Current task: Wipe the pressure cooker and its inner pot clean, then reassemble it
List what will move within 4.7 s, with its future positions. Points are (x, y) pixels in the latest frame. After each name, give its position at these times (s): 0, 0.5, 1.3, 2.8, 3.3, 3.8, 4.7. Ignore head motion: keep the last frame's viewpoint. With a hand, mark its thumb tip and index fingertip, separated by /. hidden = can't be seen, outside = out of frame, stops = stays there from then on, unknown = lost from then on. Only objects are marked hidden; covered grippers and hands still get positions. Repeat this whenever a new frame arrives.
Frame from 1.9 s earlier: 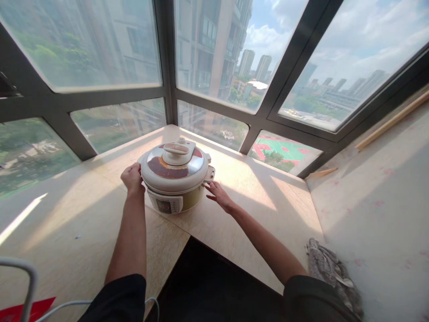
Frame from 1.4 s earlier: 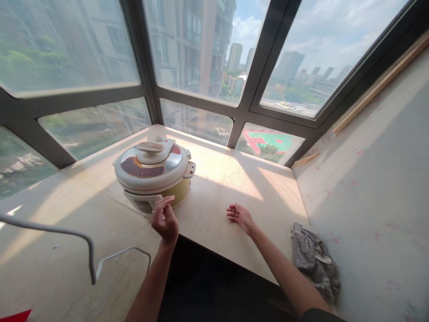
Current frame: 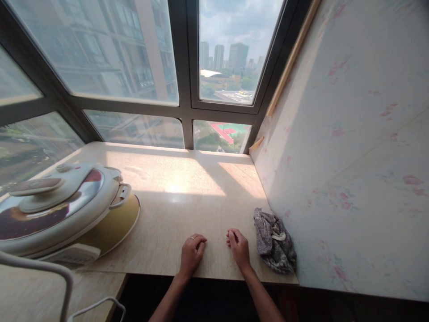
yellow and white pressure cooker body: (84, 231) (84, 231) (84, 231) (84, 231) (91, 233) (101, 234) (177, 224)
pressure cooker lid: (47, 204) (47, 204) (47, 204) (47, 204) (57, 207) (63, 208) (169, 193)
left hand: (201, 242)/(206, 243) (201, 243)/(207, 245) (195, 243)/(203, 242) (12, 271)/(18, 265) outside unknown
right hand: (230, 230)/(226, 234) (229, 230)/(227, 233) (229, 231)/(228, 233) (143, 216)/(148, 212) (111, 196)/(113, 196) (126, 199)/(125, 201) (211, 191)/(209, 196)

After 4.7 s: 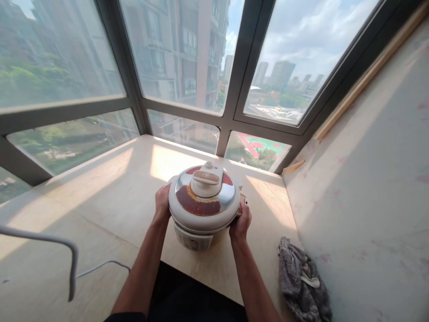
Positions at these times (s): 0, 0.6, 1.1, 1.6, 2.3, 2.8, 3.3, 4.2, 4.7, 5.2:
yellow and white pressure cooker body: (201, 225) (227, 234) (225, 232) (226, 234) (226, 236) (225, 236) (222, 235) (225, 236) (226, 229) (223, 233)
pressure cooker lid: (204, 194) (233, 204) (232, 203) (233, 204) (232, 209) (231, 207) (230, 208) (231, 207) (263, 166) (268, 168)
left hand: (173, 185)/(172, 192) (201, 190)/(201, 196) (198, 190)/(199, 195) (198, 190)/(199, 195) (197, 190)/(200, 196) (196, 190)/(202, 195) (196, 190)/(203, 192) (197, 191)/(201, 196) (197, 192)/(197, 199) (194, 197)/(193, 203)
right hand: (241, 203)/(238, 208) (270, 216)/(267, 224) unknown

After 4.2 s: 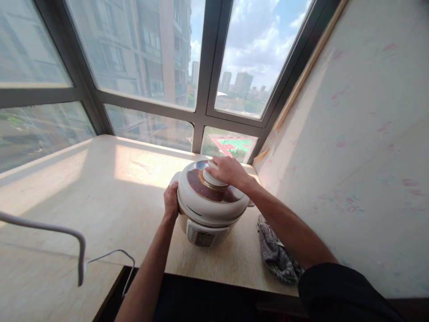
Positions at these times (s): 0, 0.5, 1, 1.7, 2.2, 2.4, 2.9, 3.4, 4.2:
yellow and white pressure cooker body: (210, 222) (210, 215) (209, 218) (210, 217) (210, 218) (210, 218) (211, 218) (210, 218) (182, 217)
pressure cooker lid: (213, 187) (238, 144) (242, 154) (239, 172) (234, 173) (234, 173) (235, 173) (238, 180) (238, 180)
black inner pot: hidden (212, 191) (212, 191) (212, 191) (212, 191) (212, 191) (212, 191) (212, 191) (185, 191)
left hand: (177, 181)/(181, 187) (177, 182)/(178, 190) (174, 187)/(174, 195) (174, 187)/(172, 196) (174, 188)/(172, 196) (174, 189)/(172, 197) (175, 189)/(173, 195) (173, 190)/(172, 198) (139, 189)/(142, 196)
right hand: (207, 167)/(213, 167) (241, 127)/(245, 138) (245, 139)/(248, 142) (237, 164)/(239, 164) (235, 169)/(237, 168) (234, 170)/(236, 169) (233, 171)/(235, 169) (246, 165)/(239, 166) (226, 178)/(220, 179)

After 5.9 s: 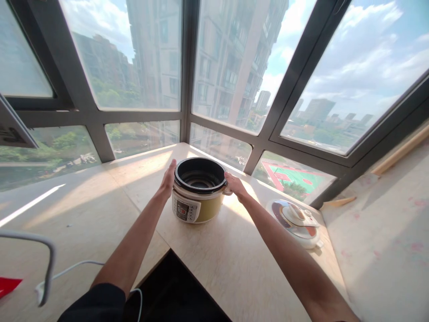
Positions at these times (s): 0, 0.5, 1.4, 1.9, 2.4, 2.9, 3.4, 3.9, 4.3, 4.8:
black inner pot: (200, 175) (206, 163) (295, 237) (279, 253) (274, 254) (270, 252) stops
gray patterned cloth: (342, 308) (342, 308) (342, 308) (342, 308) (342, 308) (342, 308) (342, 308) outside outside outside
right hand: (225, 172)/(222, 179) (235, 155)/(228, 156) (332, 262)/(339, 242) (311, 279)/(317, 263) (303, 277)/(311, 262) (300, 275)/(308, 261) (312, 282)/(305, 264) (316, 321)/(342, 304) (331, 306)/(329, 284) (358, 315)/(381, 311)

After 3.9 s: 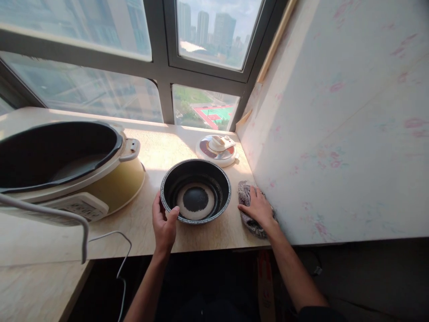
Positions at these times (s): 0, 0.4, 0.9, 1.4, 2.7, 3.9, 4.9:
gray patterned cloth: (253, 208) (251, 205) (250, 198) (261, 205) (252, 211) (268, 184) (175, 202)
left hand: (176, 205)/(160, 190) (176, 204)/(162, 189) (200, 259)/(202, 251) (254, 224)/(242, 211) (255, 221)/(243, 206) (213, 241)/(222, 227) (142, 191)/(172, 180)
right hand: (240, 204)/(250, 186) (245, 192)/(242, 181) (255, 188)/(264, 178) (266, 205)/(269, 195) (252, 222)/(262, 198) (268, 175)/(270, 169) (181, 213)/(164, 195)

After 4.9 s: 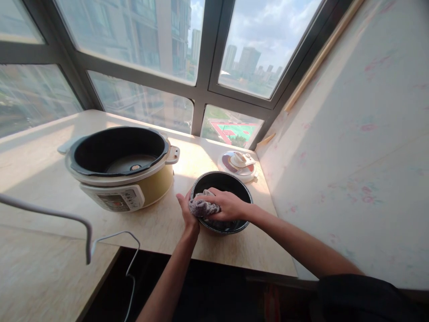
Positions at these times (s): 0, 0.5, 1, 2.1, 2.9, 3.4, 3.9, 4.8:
gray patterned cloth: (206, 207) (207, 186) (248, 198) (207, 196) (223, 195) (208, 204) (232, 220) (212, 191)
left hand: (179, 191)/(201, 186) (200, 199)/(201, 189) (199, 200)/(193, 184) (185, 194)/(195, 190) (200, 200)/(200, 185) stops
right hand: (206, 218)/(194, 198) (206, 187)/(204, 172) (237, 192)/(237, 191) (200, 188)/(203, 185) (231, 198)/(219, 190) (204, 206)/(203, 197) (235, 218)/(228, 222) (208, 209)/(205, 210)

